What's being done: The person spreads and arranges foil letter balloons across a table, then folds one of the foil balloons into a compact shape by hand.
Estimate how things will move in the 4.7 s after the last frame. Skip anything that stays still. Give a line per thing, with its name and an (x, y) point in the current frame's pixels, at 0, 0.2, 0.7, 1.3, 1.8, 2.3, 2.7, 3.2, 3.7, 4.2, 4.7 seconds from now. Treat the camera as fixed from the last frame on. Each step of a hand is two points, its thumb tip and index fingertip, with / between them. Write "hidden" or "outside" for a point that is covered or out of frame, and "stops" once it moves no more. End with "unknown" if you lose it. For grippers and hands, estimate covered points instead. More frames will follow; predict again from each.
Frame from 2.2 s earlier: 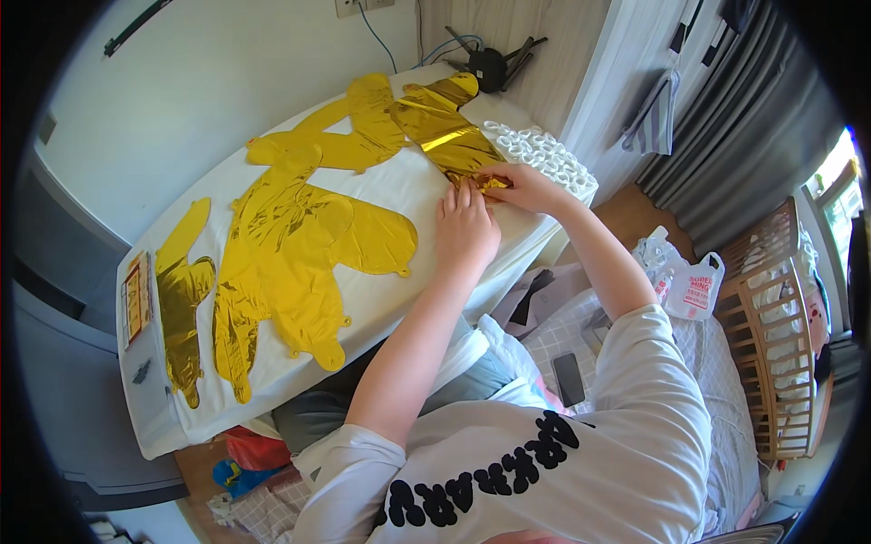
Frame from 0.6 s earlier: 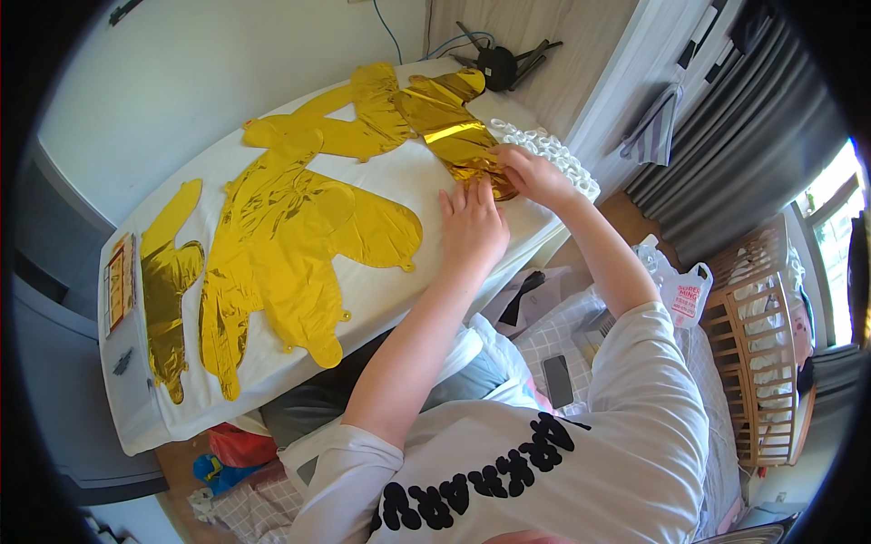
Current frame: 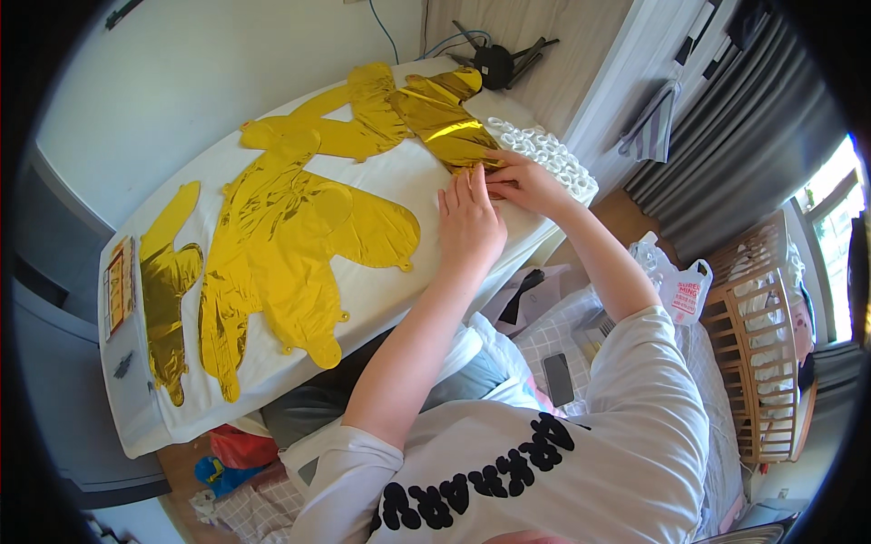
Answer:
gold foil letter balloon: (450, 128) (453, 130) (450, 126) (468, 113) (448, 46) outside (520, 25) (371, 338) (353, 382) (295, 231) (315, 241)
left hand: (494, 206)/(477, 167) (498, 212)/(477, 178) (499, 208)/(472, 167) (500, 212)/(482, 181) (505, 211)/(487, 179) (499, 212)/(479, 180) (464, 152)/(470, 140) (398, 281)/(461, 246) (436, 367)/(498, 351) (213, 273)/(258, 247) (239, 247)/(230, 218)
right hand: (495, 189)/(488, 179) (496, 174)/(493, 168) (497, 185)/(492, 173) (466, 102)/(472, 95) outside outside (618, 115)/(612, 94) (549, 255)/(522, 312) (372, 287)/(349, 282) (318, 117)/(325, 115) (341, 166)/(347, 130)

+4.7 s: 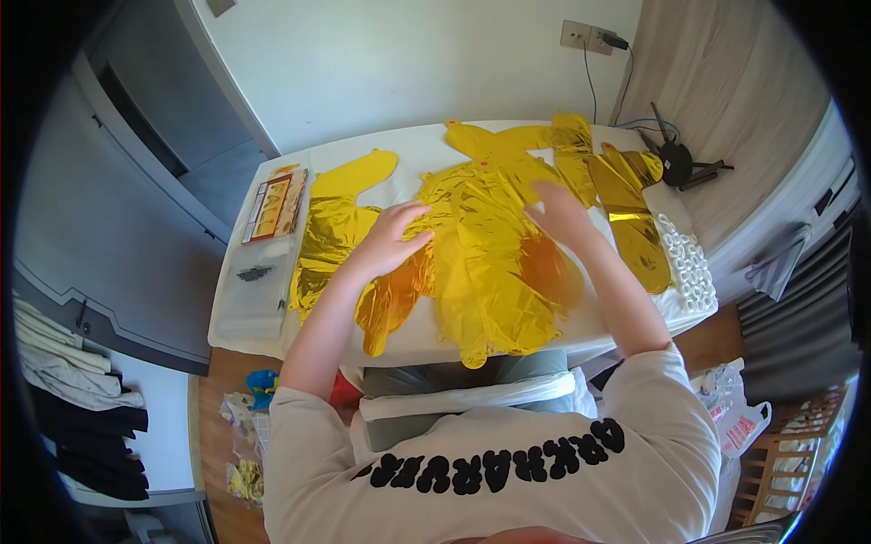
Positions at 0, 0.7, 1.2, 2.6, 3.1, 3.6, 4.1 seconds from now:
gold foil letter balloon: (493, 258) (486, 246) (492, 233) (488, 251) stops
left hand: (430, 235)/(426, 205) (447, 261)/(439, 200) (449, 261)/(439, 198) (442, 253)/(441, 209) (439, 227)/(439, 205) (452, 259)/(455, 221) (451, 259)/(453, 220)
right hand: (534, 205)/(547, 176) (493, 256)/(492, 229) (495, 244)/(501, 209) (522, 233)/(517, 220) (526, 245)/(521, 236) stops

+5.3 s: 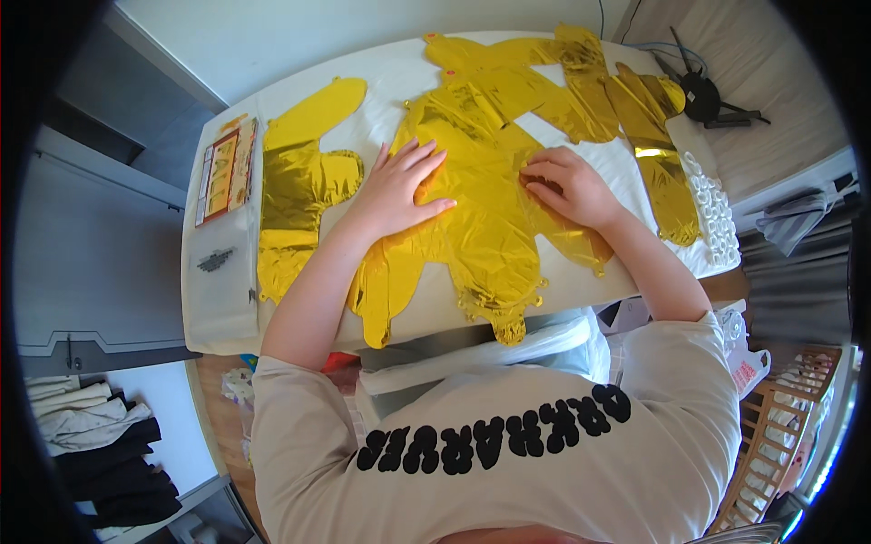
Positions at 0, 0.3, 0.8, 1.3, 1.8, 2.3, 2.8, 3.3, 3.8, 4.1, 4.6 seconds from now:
right hand: (536, 188)/(529, 174) (536, 187)/(529, 172) (536, 189)/(529, 172) (534, 197)/(528, 173) (533, 205)/(528, 171) (547, 110)/(553, 97) (516, 95)/(536, 68) (512, 80)/(532, 56) (453, 85)/(453, 70) (495, 89)/(488, 83) (462, 95)/(458, 88)

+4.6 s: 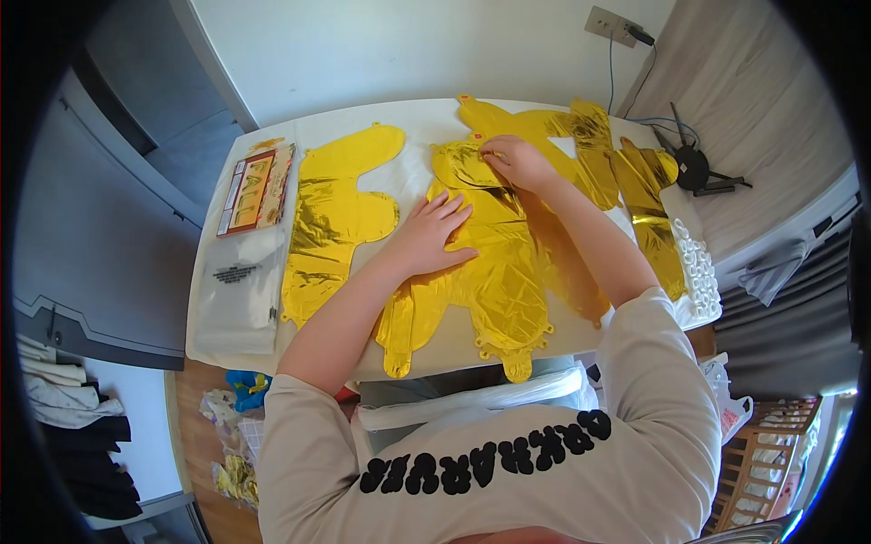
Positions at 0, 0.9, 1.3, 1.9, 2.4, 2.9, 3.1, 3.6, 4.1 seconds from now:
right hand: (489, 157)/(485, 150) (477, 167)/(477, 152) (474, 171)/(477, 152) (488, 146)/(483, 125) (582, 260)/(595, 249) (577, 251)/(568, 241) (551, 238)/(533, 224) (507, 213)/(506, 179) (498, 230)/(489, 189)

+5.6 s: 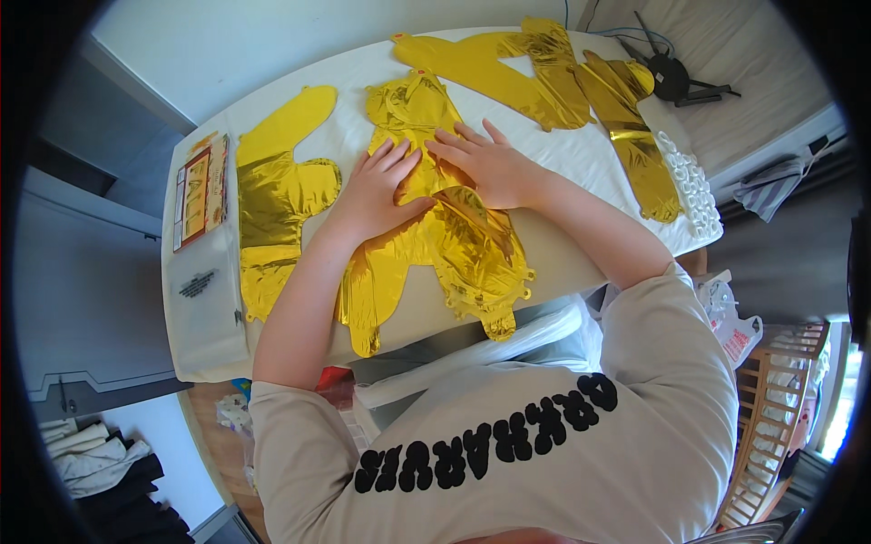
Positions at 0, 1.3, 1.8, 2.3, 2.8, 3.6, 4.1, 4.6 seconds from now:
right hand: (445, 194)/(430, 144) (437, 192)/(436, 134) (442, 184)/(440, 148) (447, 220)/(450, 205) (448, 273)/(443, 253) (520, 237)/(510, 213) (514, 214)/(499, 196) (468, 170)/(458, 140)

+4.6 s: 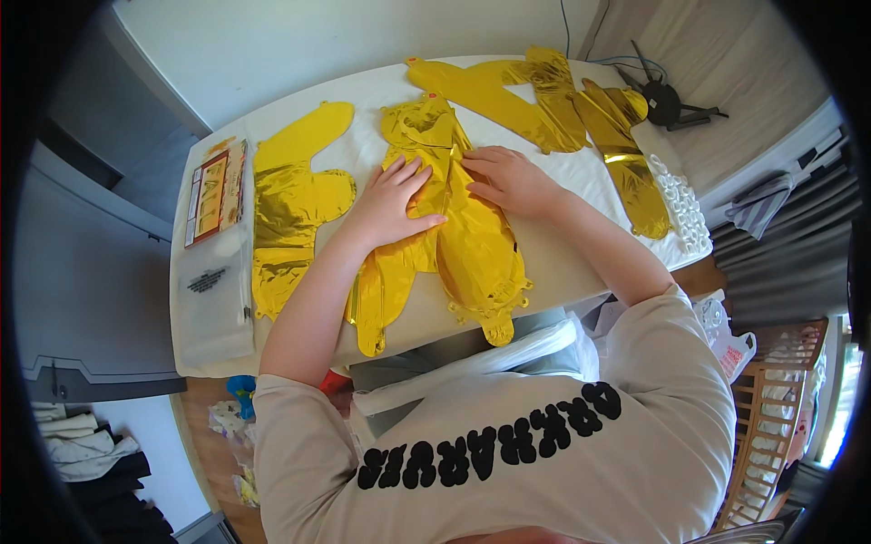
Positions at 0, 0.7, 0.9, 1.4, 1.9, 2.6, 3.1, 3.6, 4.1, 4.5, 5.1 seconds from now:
right hand: (473, 188)/(465, 160) (465, 208)/(463, 160) (469, 203)/(465, 160) (505, 229)/(500, 218) (511, 234)/(505, 218) (508, 237)/(498, 220) (514, 237)/(508, 224) (470, 173)/(467, 155) (438, 176)/(458, 138) (437, 181)/(458, 137) unknown

